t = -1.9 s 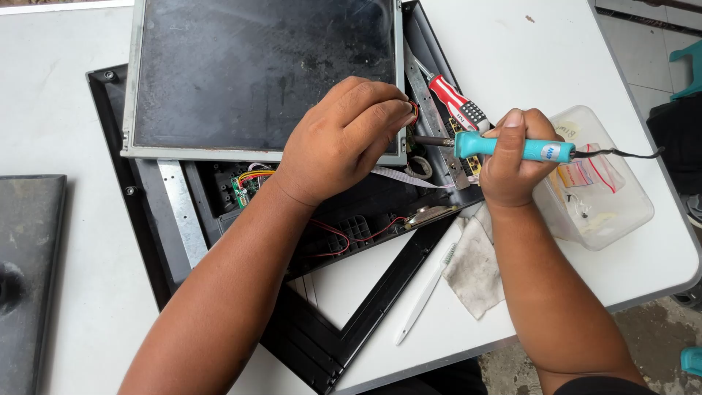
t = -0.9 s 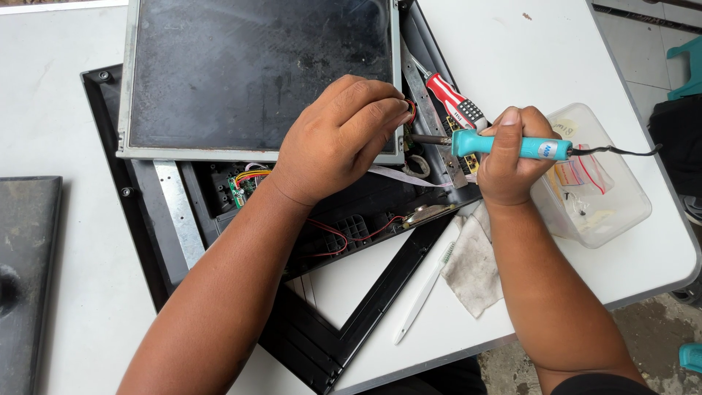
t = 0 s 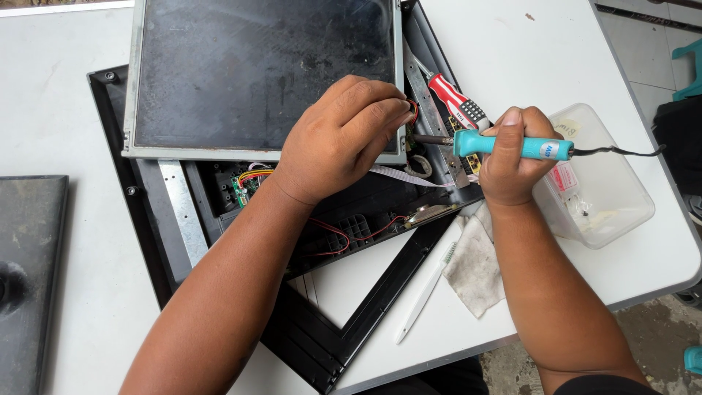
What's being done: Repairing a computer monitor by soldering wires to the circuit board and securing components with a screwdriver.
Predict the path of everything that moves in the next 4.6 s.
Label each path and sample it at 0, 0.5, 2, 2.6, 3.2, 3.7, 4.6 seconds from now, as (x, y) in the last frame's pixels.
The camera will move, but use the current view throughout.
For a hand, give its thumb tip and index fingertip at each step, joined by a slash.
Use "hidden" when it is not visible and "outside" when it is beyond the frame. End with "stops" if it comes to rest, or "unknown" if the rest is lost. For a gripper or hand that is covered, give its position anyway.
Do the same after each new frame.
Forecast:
teal soldering iron: (491, 145) (491, 144) (401, 140) (345, 108) (323, 131) (321, 112) (395, 128)
spool of solder wire: hidden hidden (184, 197) (186, 202) (196, 209) (195, 210) hidden
metal-framed LCD panel: (267, 68) (267, 68) (233, 100) (225, 87) (228, 86) (225, 84) (198, 104)
left hand: (398, 112)/(405, 110) (395, 110)/(395, 98) (182, 173)/(179, 170) (193, 182)/(189, 179) (204, 188)/(200, 188) (205, 190)/(200, 189) (215, 201)/(217, 197)
right hand: (513, 112)/(498, 140) (513, 112)/(501, 142) (389, 170)/(373, 151) (338, 163)/(340, 140) (325, 162)/(308, 151) (322, 140)/(305, 136) (396, 135)/(361, 163)

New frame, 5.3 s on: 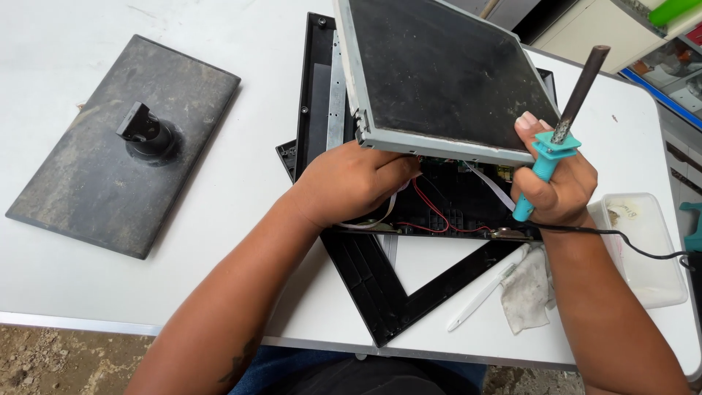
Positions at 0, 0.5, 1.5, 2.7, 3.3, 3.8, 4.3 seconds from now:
teal soldering iron: (551, 154) (490, 170) (483, 164) (548, 111) (552, 110) (559, 112) (560, 113)
metal-framed LCD panel: (444, 75) (406, 119) (390, 125) (408, 125) stops
black monitor back casing with circuit boards: (437, 181) (437, 181) (437, 181) (498, 178) (507, 174) stops
left hand: (405, 171)/(410, 163) (442, 227)/(444, 229) (445, 204)/(454, 200) (428, 158)/(433, 156) stops
right hand: (533, 163)/(521, 176) (473, 179)/(473, 186) (456, 215)/(476, 188) (537, 119)/(542, 116) (531, 110)/(546, 113) stops

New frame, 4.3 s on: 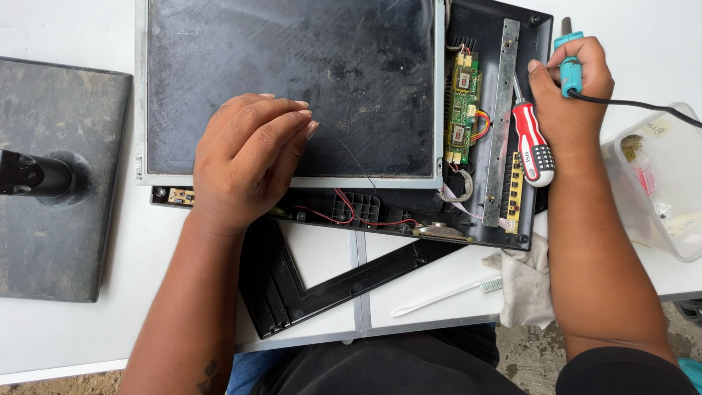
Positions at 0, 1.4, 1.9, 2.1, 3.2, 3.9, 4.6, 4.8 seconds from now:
teal soldering iron: (570, 68) (595, 61) (595, 60) (597, 63) (593, 62) (586, 65) stops
right hand: (536, 61)/(553, 68) (563, 51)/(578, 58) (559, 56)/(580, 55) (562, 54)/(581, 56) (560, 54)/(576, 57) (552, 61)/(569, 62) stops

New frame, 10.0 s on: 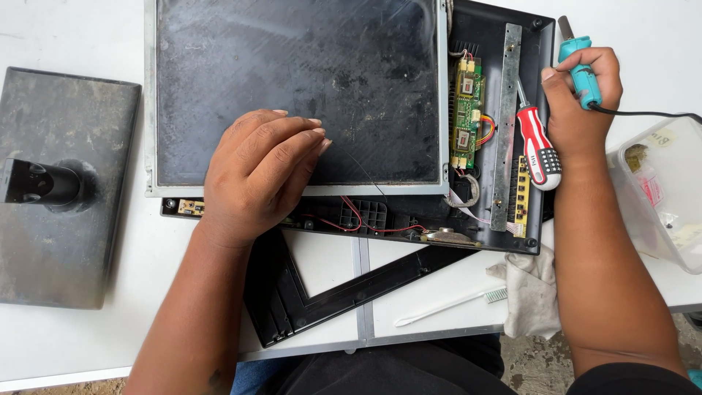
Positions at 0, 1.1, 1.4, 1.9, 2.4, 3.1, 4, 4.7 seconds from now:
spool of solder wire: hidden (291, 162) (316, 134) (358, 88) (399, 43) (455, 47) (454, 80) (447, 57)
left hand: (318, 140)/(318, 135) (331, 128)/(329, 122) unknown
right hand: (550, 70)/(564, 73) (570, 51)/(575, 59) (568, 51)/(573, 62) (566, 55)/(570, 60) (564, 55)/(567, 61) (552, 64)/(561, 65) (592, 51)/(593, 47) (573, 63)/(600, 56)

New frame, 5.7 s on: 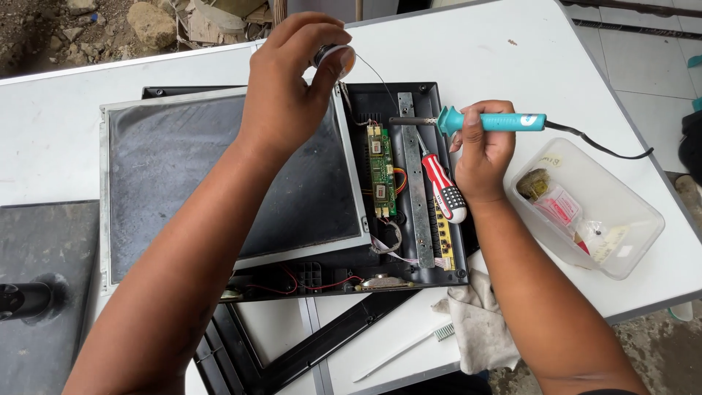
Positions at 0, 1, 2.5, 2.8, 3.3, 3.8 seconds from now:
teal soldering iron: (466, 121) (460, 119) (449, 121) (446, 122) stops
spool of solder wire: (336, 60) (348, 83) hidden hidden hidden hidden
left hand: (342, 50)/(346, 41) (337, 82)/(353, 66) (339, 85)/(357, 70) (343, 86)/(359, 71) (338, 94)/(364, 73) (338, 87)/(360, 70)
right hand: (475, 112)/(470, 115) (475, 109)/(472, 113) (462, 107)/(460, 117) (459, 105)/(458, 117) (452, 101)/(455, 115) (450, 104)/(453, 115)

